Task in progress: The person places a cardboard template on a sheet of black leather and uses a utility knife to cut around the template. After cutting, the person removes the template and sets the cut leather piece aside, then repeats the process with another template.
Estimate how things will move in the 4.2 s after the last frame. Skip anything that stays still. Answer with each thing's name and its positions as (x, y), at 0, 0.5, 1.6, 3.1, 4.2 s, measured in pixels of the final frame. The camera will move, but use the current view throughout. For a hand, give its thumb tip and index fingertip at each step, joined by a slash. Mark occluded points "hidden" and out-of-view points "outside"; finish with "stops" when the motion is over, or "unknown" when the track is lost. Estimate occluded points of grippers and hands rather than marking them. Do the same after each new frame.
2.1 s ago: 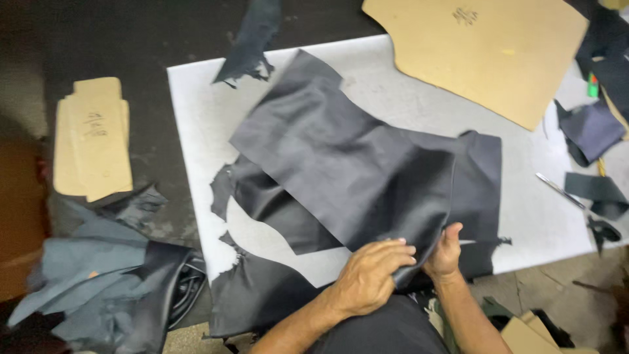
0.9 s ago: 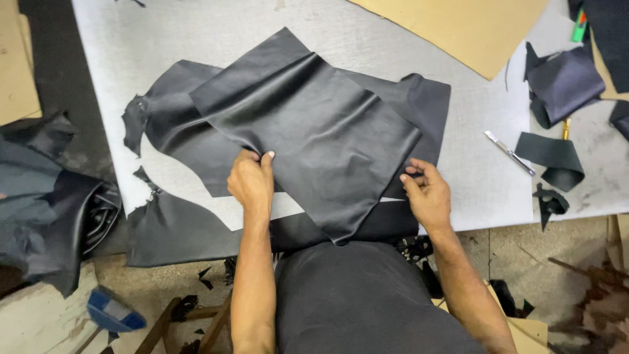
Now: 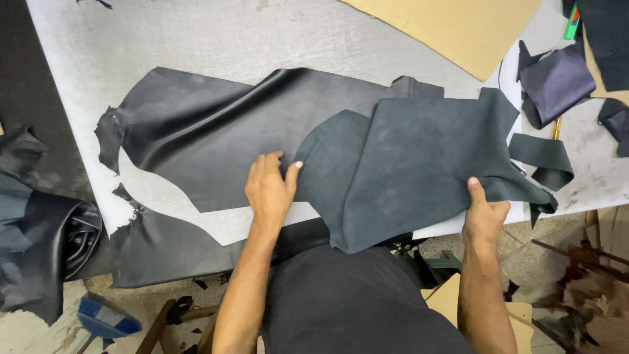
cut black leather panel: (413, 167) (331, 120) (314, 96) (340, 148) (193, 139)
cut black leather panel: (260, 133) (260, 133) (260, 133) (236, 197) (171, 128)
left hand: (298, 164)/(283, 156) (188, 134)/(160, 118) (230, 117)/(225, 123) (219, 187)/(213, 161) (221, 192)/(208, 167)
right hand: (475, 181)/(482, 174) (420, 166)/(419, 170) (416, 144)/(397, 152) (472, 159)/(502, 147) (232, 116)/(253, 85)

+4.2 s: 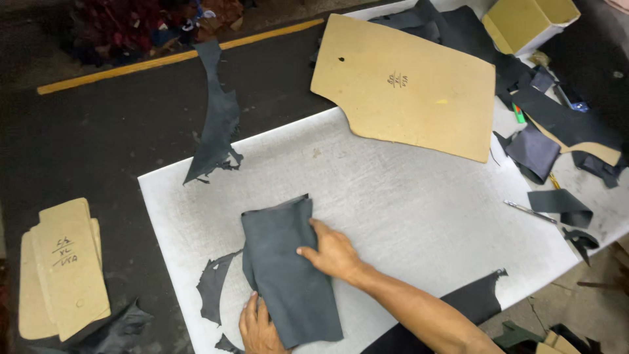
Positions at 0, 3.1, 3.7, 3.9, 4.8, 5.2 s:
cut black leather panel: (290, 270) (341, 81) stops
large black leather hide: (452, 310) hidden (349, 263) (358, 256) (360, 268) (380, 339)
large cardboard template: (408, 87) (408, 87) (408, 87) (408, 87) (416, 135) (359, 202)
right hand: (302, 242)/(311, 214) (499, 211)/(502, 205) (508, 234)/(514, 230) (506, 201)/(515, 188) (487, 154)/(478, 131) (463, 194)/(451, 172)

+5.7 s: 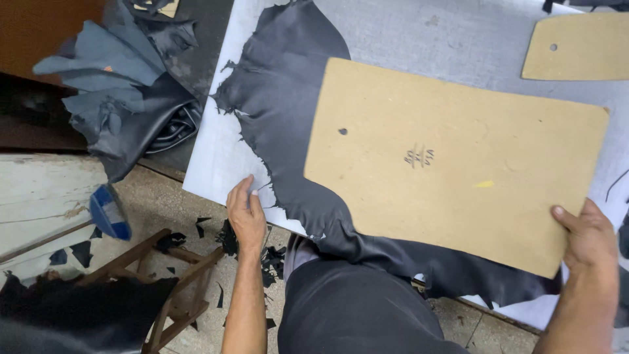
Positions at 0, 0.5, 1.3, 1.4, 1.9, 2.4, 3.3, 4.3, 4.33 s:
large black leather hide: (290, 128) (287, 107) (293, 75) (293, 75) (293, 75) (313, 81) (279, 76) (263, 73) (261, 72)
large cardboard template: (452, 162) (455, 166) (402, 163) (392, 172) (376, 161) (370, 159) (394, 159) stops
left hand: (255, 191)/(252, 174) (298, 168)/(295, 150) (303, 176)/(290, 148) (298, 175)/(288, 147) (279, 178)/(261, 144) (286, 177)/(264, 145) (275, 108)/(262, 83) (249, 41)/(238, 36) (247, 46)/(239, 39)
right hand: (551, 204)/(551, 187) (556, 203)/(557, 190) (511, 211)/(515, 209) (499, 225)/(509, 234) (482, 209)/(504, 222) (559, 264)/(562, 267) (501, 268)/(514, 263) (393, 213)/(430, 192) (393, 212)/(430, 192)

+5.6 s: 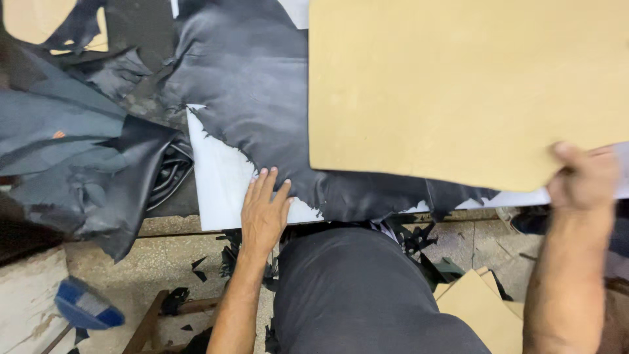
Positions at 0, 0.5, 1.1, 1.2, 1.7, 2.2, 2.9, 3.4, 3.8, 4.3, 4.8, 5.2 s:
large black leather hide: (265, 108) (265, 108) (265, 108) (265, 108) (265, 108) (265, 108) (265, 108) outside (474, 14) (451, 17) (438, 22) (428, 37)
large cardboard template: (472, 84) (367, 111) (331, 103) (325, 101) (305, 106) (256, 50) (343, 115) (340, 120) (373, 127) (369, 127) stops
left hand: (292, 198)/(286, 178) (286, 193)/(274, 172) (268, 193)/(251, 176) (265, 190)/(247, 176) (257, 195)/(224, 166) (267, 180)/(259, 157) (386, 190)/(388, 160) (446, 127)/(443, 83) (450, 133)/(447, 93) stops
right hand: (550, 143)/(562, 118) (430, 157)/(426, 167) (446, 141)/(457, 122) (442, 141)/(454, 121) (424, 152)/(436, 130) (462, 142)/(458, 132) (467, 130)/(474, 116) (467, 58)/(472, 67) (468, 64)/(478, 74) (480, 66)/(490, 80) (475, 59)/(484, 70) (473, 52)/(485, 64)

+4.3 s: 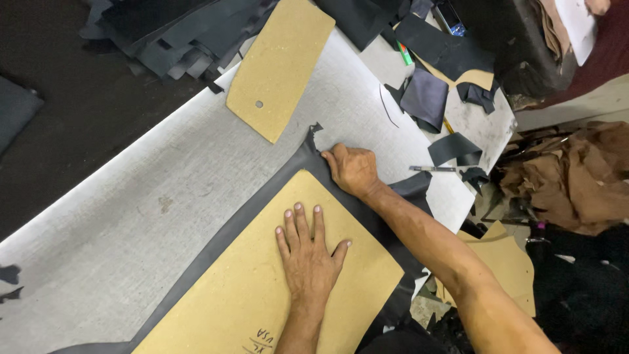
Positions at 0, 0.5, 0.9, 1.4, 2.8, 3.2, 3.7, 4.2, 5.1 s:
large black leather hide: (260, 202) (251, 203) (254, 204) (224, 222) outside outside outside outside outside
large cardboard template: (275, 295) (271, 301) (275, 299) (251, 315) (253, 297) (243, 292) (236, 287) (251, 303) (250, 305)
left hand: (349, 241)/(316, 208) (348, 237)/(314, 203) (348, 239)/(313, 206) (343, 236)/(309, 201) (331, 209)/(297, 174) (251, 347)/(226, 341) outside (311, 290)/(283, 273) (341, 238)/(307, 207)
right hand: (320, 153)/(337, 157) (312, 157)/(326, 153) (304, 152)/(323, 154) (303, 142)/(315, 144) (365, 249)/(358, 225) (361, 246)/(358, 220) (374, 228)/(374, 205) (396, 196)/(405, 195) (331, 224)/(321, 202)

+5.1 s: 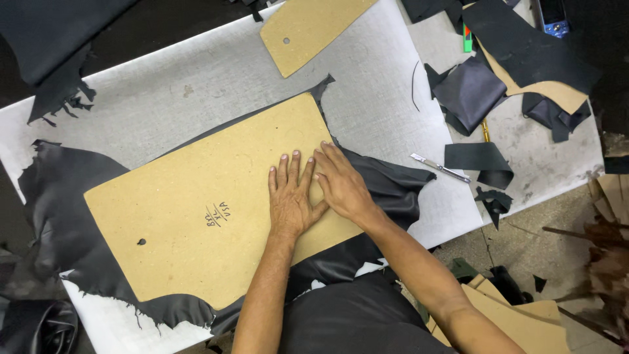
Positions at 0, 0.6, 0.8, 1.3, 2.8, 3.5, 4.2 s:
large cardboard template: (226, 205) (240, 197) (240, 198) (244, 199) (242, 201) (253, 197) (261, 192)
left hand: (331, 199)/(312, 157) (228, 237)/(212, 219) (186, 288)/(160, 272) (193, 288)/(176, 274) (194, 294)/(179, 282) (192, 289)/(177, 275) (204, 331)/(194, 309)
right hand: (320, 176)/(321, 154) (307, 177)/(324, 145) (308, 181)/(328, 142) (310, 179)/(331, 137) (295, 180)/(325, 139) (311, 195)/(331, 138) (317, 191)/(327, 128)

